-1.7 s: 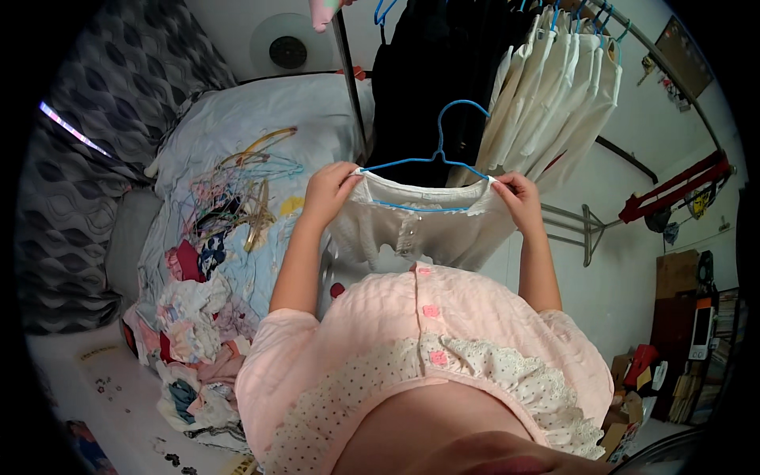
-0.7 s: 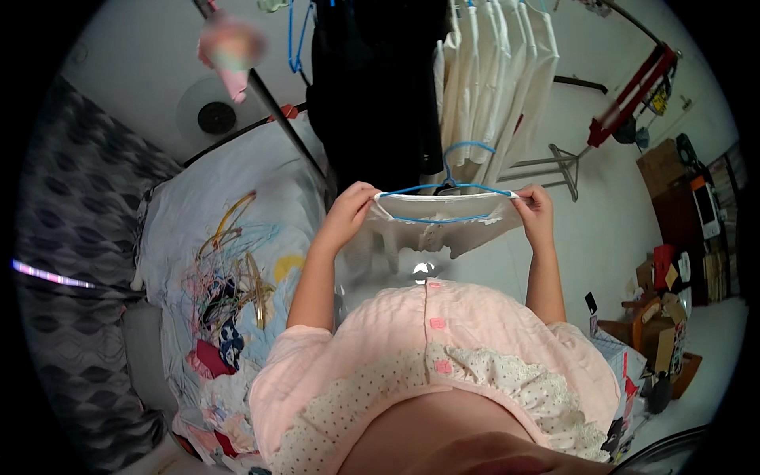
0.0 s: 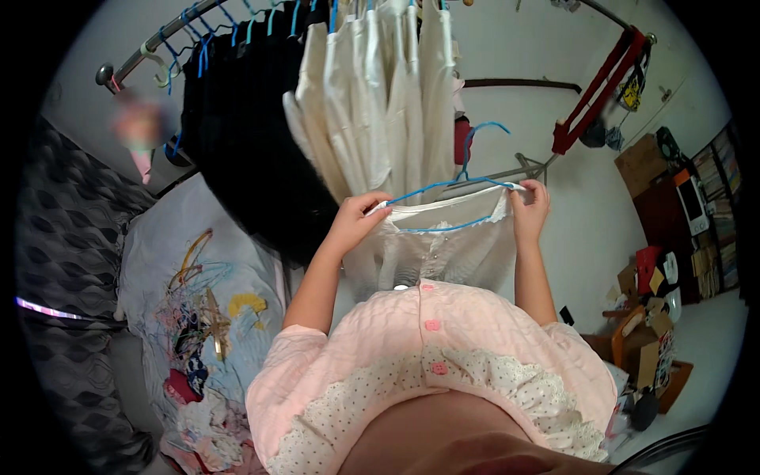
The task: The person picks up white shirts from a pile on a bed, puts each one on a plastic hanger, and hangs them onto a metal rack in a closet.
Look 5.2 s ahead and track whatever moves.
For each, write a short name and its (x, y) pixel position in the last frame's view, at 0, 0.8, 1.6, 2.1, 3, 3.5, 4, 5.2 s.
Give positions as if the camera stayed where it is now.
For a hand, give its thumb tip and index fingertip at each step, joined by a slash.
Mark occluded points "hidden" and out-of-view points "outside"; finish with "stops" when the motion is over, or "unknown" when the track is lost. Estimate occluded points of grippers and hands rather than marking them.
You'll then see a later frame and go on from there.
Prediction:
sheer white blouse: (437, 247) (494, 186) (467, 118) (456, 92) (441, 100) (434, 105) (430, 128) hidden
blue plastic hanger: (461, 180) (545, 92) (512, 30) outside outside (453, 17) (453, 17) hidden
left hand: (388, 213)/(389, 204) (515, 151)/(514, 137) (451, 98)/(456, 81) (451, 59)/(451, 42) (442, 63)/(439, 42) (440, 139)/(438, 113) (368, 283)/(346, 268) (279, 420)/(264, 428)
right hand: (514, 192)/(524, 187) (497, 174)/(501, 159) (491, 115)/(488, 101) (460, 56)/(458, 44) (442, 62)/(439, 48) (437, 134)/(449, 105) (396, 257)/(388, 226) (257, 346)/(235, 335)

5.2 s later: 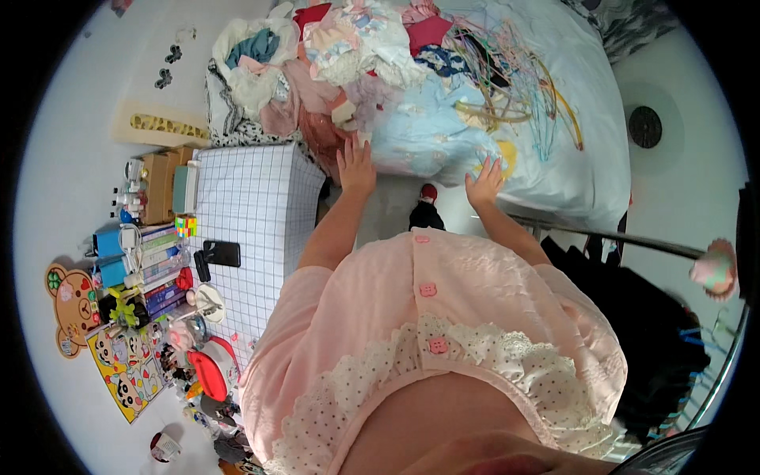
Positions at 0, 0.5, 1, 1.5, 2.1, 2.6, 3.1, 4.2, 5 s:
pastel patterned ruffled dress: (356, 42) (356, 42) (356, 42) (349, 27) (357, 32) (365, 30) (360, 26) (381, 5) outside
light blue shirt: (427, 128) (427, 128) (427, 128) (427, 128) (427, 128) (427, 128) (427, 128) (427, 128) (412, 129)
right hand: (468, 176)/(490, 157) (489, 145)/(508, 128) (473, 131)/(493, 117) (393, 67)/(401, 41) (381, 65)/(372, 61) (410, 77)/(408, 55) (398, 90)/(407, 73) (454, 71)/(459, 69) (422, 122)/(437, 109)

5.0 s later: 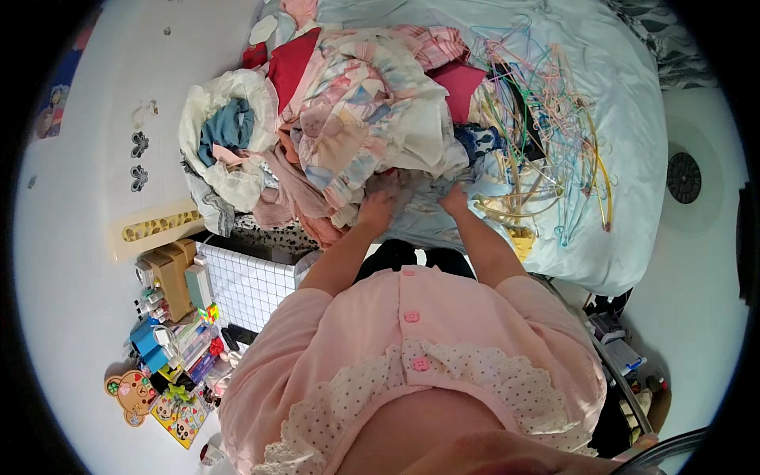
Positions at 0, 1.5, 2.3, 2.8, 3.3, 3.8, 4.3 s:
light blue shirt: (422, 211) (450, 218) (408, 211) (439, 210) (458, 187) (446, 192) (450, 215)
left hand: (388, 215)/(391, 203) (414, 179)/(418, 158) (338, 184)/(341, 174) (374, 202)/(376, 186) (359, 142)/(358, 123) (349, 145)/(353, 131) (403, 167)/(404, 159)
right hand: (435, 199)/(453, 179) (515, 202)/(528, 192) (497, 205)/(503, 194) (551, 190)/(559, 187) (590, 183)/(593, 174) (557, 199)/(563, 188) (540, 231)/(537, 225)

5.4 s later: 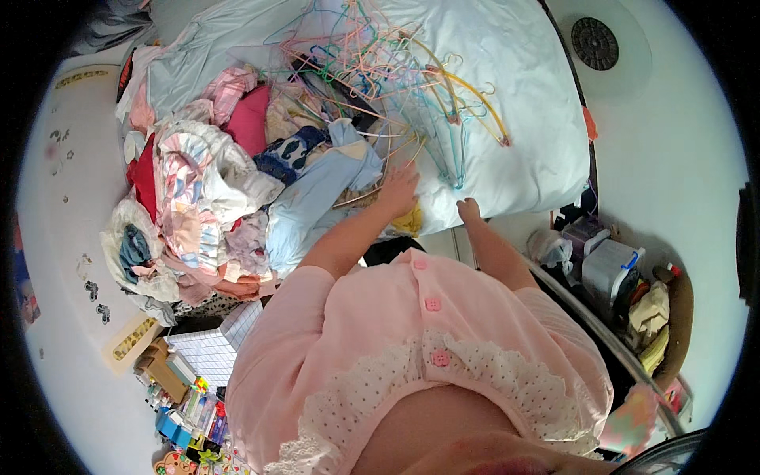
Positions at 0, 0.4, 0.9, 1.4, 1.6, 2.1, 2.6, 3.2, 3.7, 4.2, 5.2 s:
light blue shirt: (318, 192) (318, 192) (318, 192) (318, 192) (318, 192) (318, 192) (318, 192) (318, 192) (318, 192) (318, 192) (292, 248)
light blue plastic hanger: (446, 142) (439, 146) (444, 146) (450, 145) (461, 150) (469, 191) (471, 210) (477, 216) (494, 209) (367, 164) (293, 212)
left hand: (414, 196)/(414, 173) (414, 196)/(415, 176) (425, 190)/(432, 175) (431, 177)/(433, 174) (434, 166)/(436, 164) (435, 161)/(436, 158) (424, 166)/(426, 164) (424, 162)/(425, 160) (411, 167)/(413, 164) (316, 155)/(310, 132) (258, 222)/(252, 208)
right hand: (454, 201)/(462, 199) (448, 190)/(460, 188) (453, 171)/(442, 179) (457, 175)/(450, 178) (464, 184)/(459, 190) (473, 227)/(461, 235) (473, 247)/(462, 257) (482, 247)/(472, 260) (490, 245)/(479, 257) (436, 199)/(440, 217) (323, 211)/(325, 197)

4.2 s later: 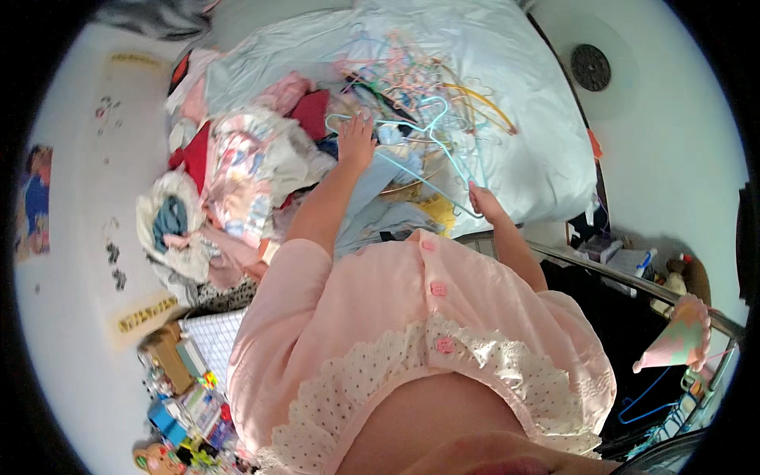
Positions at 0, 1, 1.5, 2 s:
light blue shirt: (378, 199) (351, 215) (384, 183) (394, 184)
light blue plastic hanger: (418, 145) (356, 178) (459, 152) (450, 151)
left hand: (373, 140)/(370, 121) (315, 191)/(313, 177) (368, 175)/(369, 168) (377, 176)/(373, 169)
right hand: (471, 182)/(475, 199) (380, 180)/(380, 172) (456, 172)/(457, 171) (460, 184)/(460, 187)

